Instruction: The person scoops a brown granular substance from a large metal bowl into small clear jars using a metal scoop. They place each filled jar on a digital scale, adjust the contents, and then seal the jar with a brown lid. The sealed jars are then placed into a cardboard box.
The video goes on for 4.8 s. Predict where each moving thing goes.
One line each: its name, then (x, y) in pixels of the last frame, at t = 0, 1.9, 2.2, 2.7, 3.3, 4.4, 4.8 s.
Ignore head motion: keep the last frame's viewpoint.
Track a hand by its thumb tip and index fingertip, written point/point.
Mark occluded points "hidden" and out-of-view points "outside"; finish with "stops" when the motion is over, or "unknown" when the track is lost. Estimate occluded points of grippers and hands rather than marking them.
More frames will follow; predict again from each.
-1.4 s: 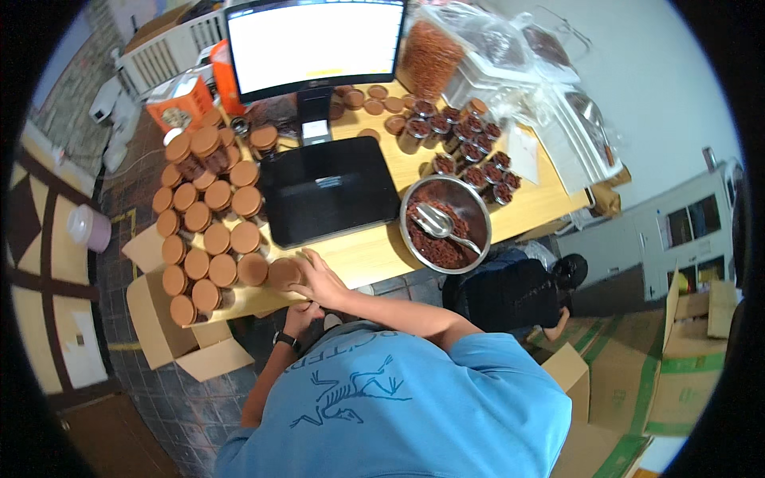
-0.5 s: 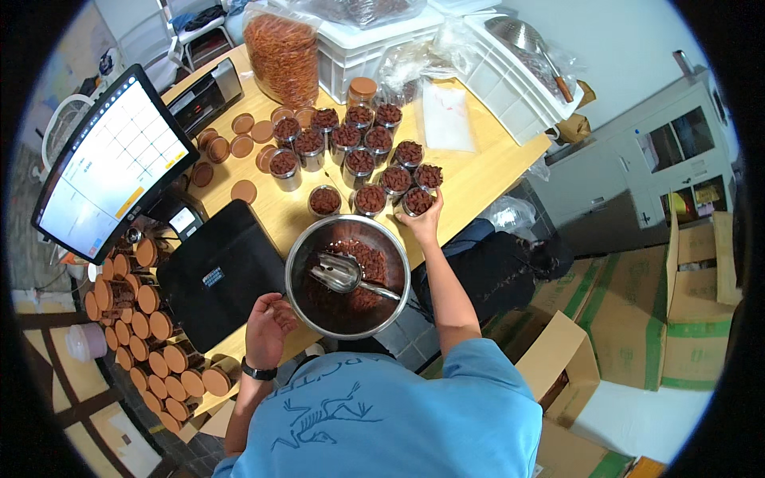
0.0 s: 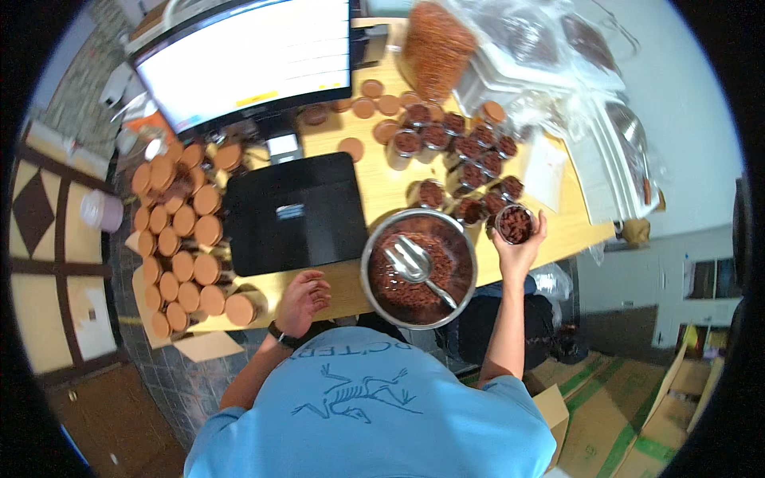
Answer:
clear jar of brown pieces: (514, 225) (278, 205) stops
left hand: (313, 282)/(319, 275) (291, 303)/(296, 302) (299, 309)/(305, 308) (313, 317)/(319, 315) (285, 304)/(292, 303) stops
right hand: (492, 229)/(540, 212) (341, 281)/(336, 272) (452, 178)/(453, 171) (429, 178)/(431, 178) (273, 205)/(279, 196) (304, 316)/(306, 305) (426, 278)/(439, 268)

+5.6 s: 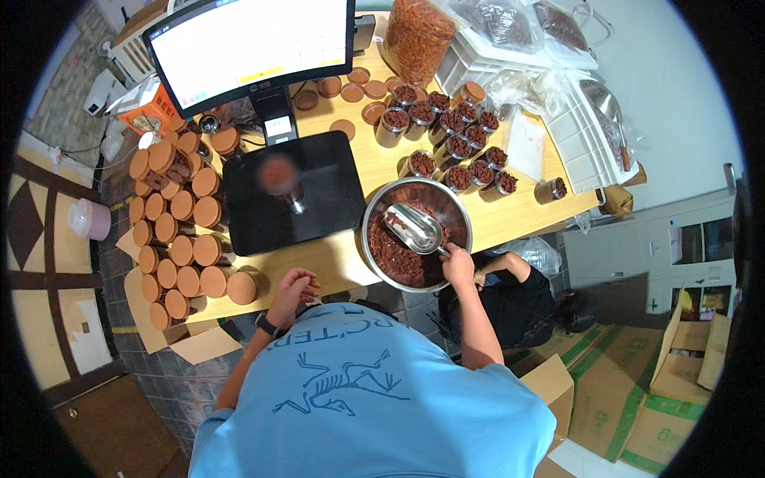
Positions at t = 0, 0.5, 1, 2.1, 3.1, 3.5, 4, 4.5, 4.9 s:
round brown lid: (342, 129) (342, 129) (342, 129) (342, 129) (342, 129) (342, 129) (341, 131) (274, 171) (271, 179)
metal scoop: (416, 229) (386, 194) (314, 166) (303, 156) (419, 231) (404, 228) stops
left hand: (306, 278)/(312, 276) (285, 255)/(292, 251) (260, 206)/(263, 190) (272, 189)/(276, 175) (305, 284)/(310, 284) (297, 270)/(300, 262) (300, 231)/(265, 207) (308, 190)/(269, 169) (303, 191)/(274, 171)
right hand: (443, 257)/(447, 247) (439, 215)/(436, 202) (370, 168)/(368, 164) (360, 145)/(360, 145) (441, 261)/(446, 254) (408, 180)/(405, 174) (355, 139)/(334, 123) (289, 187)/(261, 157) (280, 195)/(263, 169)

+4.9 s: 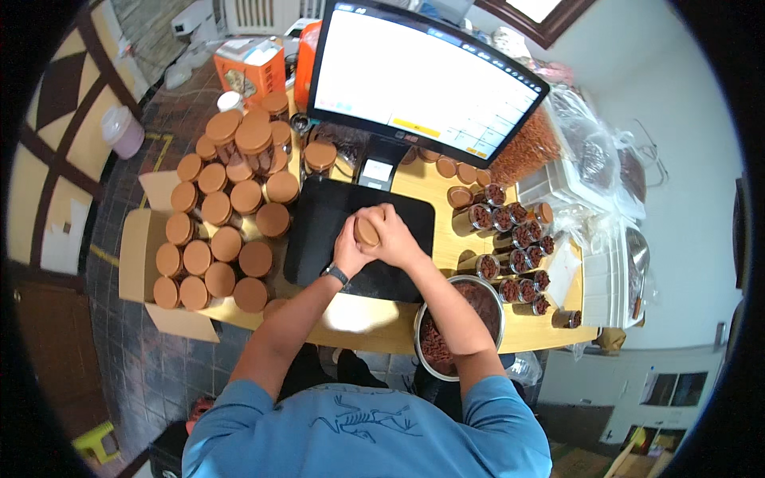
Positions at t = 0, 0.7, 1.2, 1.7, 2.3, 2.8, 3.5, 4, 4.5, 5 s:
clear jar of brown pieces: (366, 235) (351, 339) (352, 331) (358, 326) (396, 443) (363, 359) (236, 261) (238, 233) (233, 332) (240, 316)
round brown lid: (368, 229) (352, 335) (354, 328) (360, 325) (435, 448) (382, 353) (236, 244) (249, 219) (231, 331) (238, 314)
left hand: (381, 248)/(361, 214) (360, 340)/(349, 312) (360, 337)/(352, 310) (366, 335)/(361, 308) (379, 445)/(421, 401) (371, 369)/(345, 331) (252, 286)/(236, 241) (243, 259)/(214, 212) (216, 321)/(236, 320) (225, 310)/(251, 313)
right hand: (364, 245)/(361, 213) (349, 347)/(340, 324) (351, 341)/(344, 317) (354, 338)/(350, 314) (432, 455)/(412, 438) (371, 346)/(366, 322) (235, 243)/(239, 211) (232, 247)/(249, 186) (233, 343)/(215, 308) (347, 307)/(351, 287)

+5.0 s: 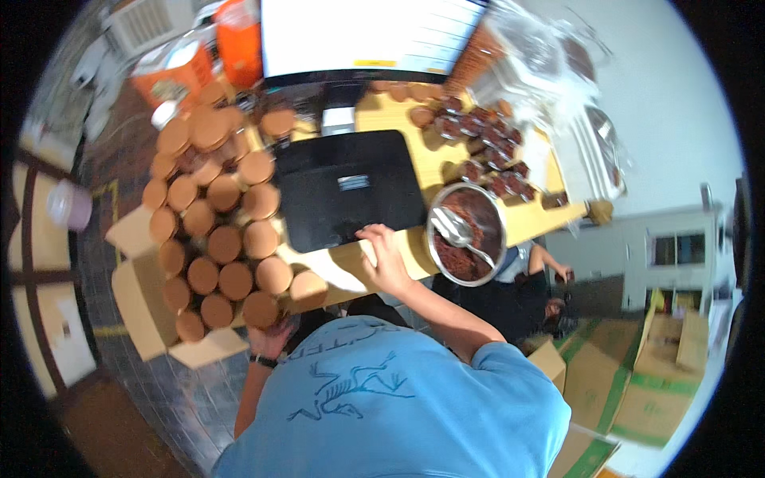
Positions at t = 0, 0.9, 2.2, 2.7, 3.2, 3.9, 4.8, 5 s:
clear jar of brown pieces: (525, 192) (518, 197) (372, 176) (372, 176) (372, 176) (370, 172) (471, 197) (474, 203)
metal scoop: (453, 228) (453, 228) (453, 228) (453, 228) (453, 228) (476, 233) (466, 233) (505, 231)
left hand: (247, 311)/(271, 302) (302, 290)/(289, 282) (303, 295)/(300, 286) (368, 281)/(366, 278) (351, 284)/(351, 280) (372, 186)/(335, 151) (467, 215)/(449, 158) (470, 221)/(461, 169)
right hand: (365, 254)/(362, 233) (509, 200)/(533, 188) (369, 198)/(391, 141) (403, 267)/(395, 249) (402, 260)/(395, 249) (500, 254)/(500, 252) (496, 251)/(495, 244) (536, 251)/(535, 245)

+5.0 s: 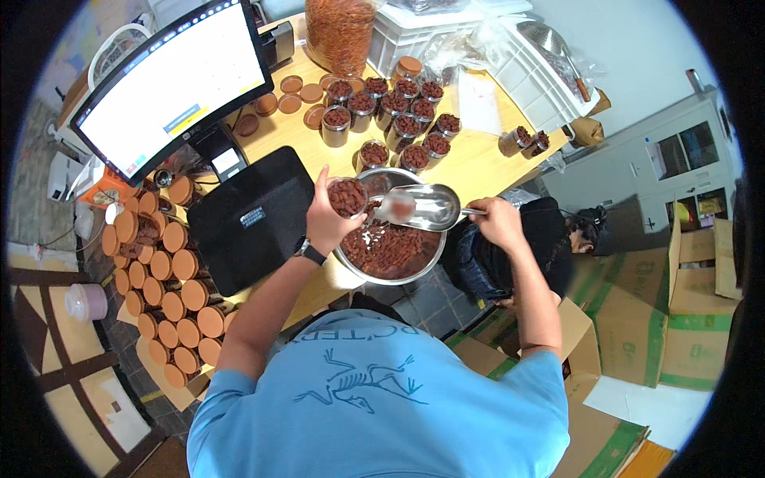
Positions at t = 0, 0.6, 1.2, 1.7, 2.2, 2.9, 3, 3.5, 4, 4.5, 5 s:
clear jar of brown pieces: (347, 198) (387, 217) (255, 208) (247, 213) stops
metal scoop: (423, 207) (433, 202) (395, 223) (395, 224) (393, 222) (386, 220) (385, 219) (370, 222) stops
left hand: (363, 216)/(324, 166) (399, 233)/(379, 183) (279, 216)/(228, 188) (274, 228)/(217, 208) (324, 301)/(319, 293) (276, 245)/(227, 230) (274, 238)/(224, 224) (269, 212)/(222, 201) (271, 254)/(246, 242) (310, 300)/(308, 294) (303, 300)/(303, 294)
right hand: (474, 216)/(473, 209) (486, 211)/(484, 203) (439, 235)/(439, 227) (435, 236)/(434, 228) (430, 233)/(431, 225) (421, 235)/(423, 225) (420, 236)/(421, 224) (251, 206)/(255, 198) (363, 219)/(367, 211) (339, 254)/(339, 244) (336, 238)/(330, 221)

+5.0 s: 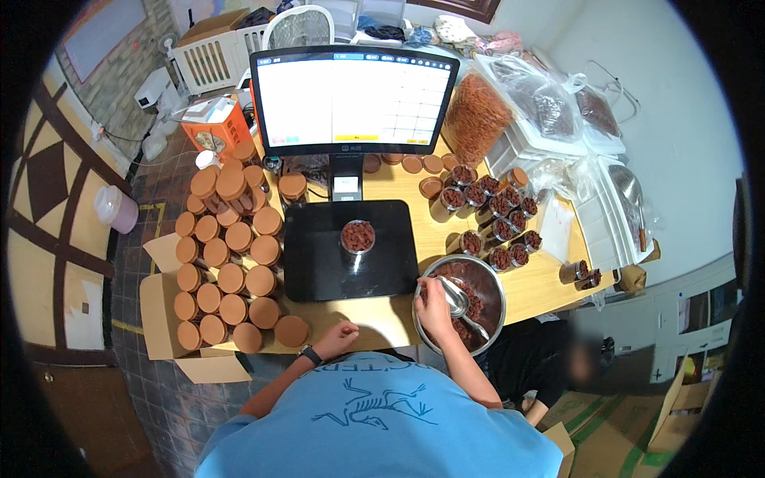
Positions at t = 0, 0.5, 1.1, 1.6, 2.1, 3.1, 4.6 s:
right hand: (420, 297)/(423, 281) (432, 232)/(434, 223) (445, 300)/(445, 297) (441, 290)/(440, 292) (372, 235)/(377, 226) (375, 345)/(370, 333) (413, 260)/(410, 261)

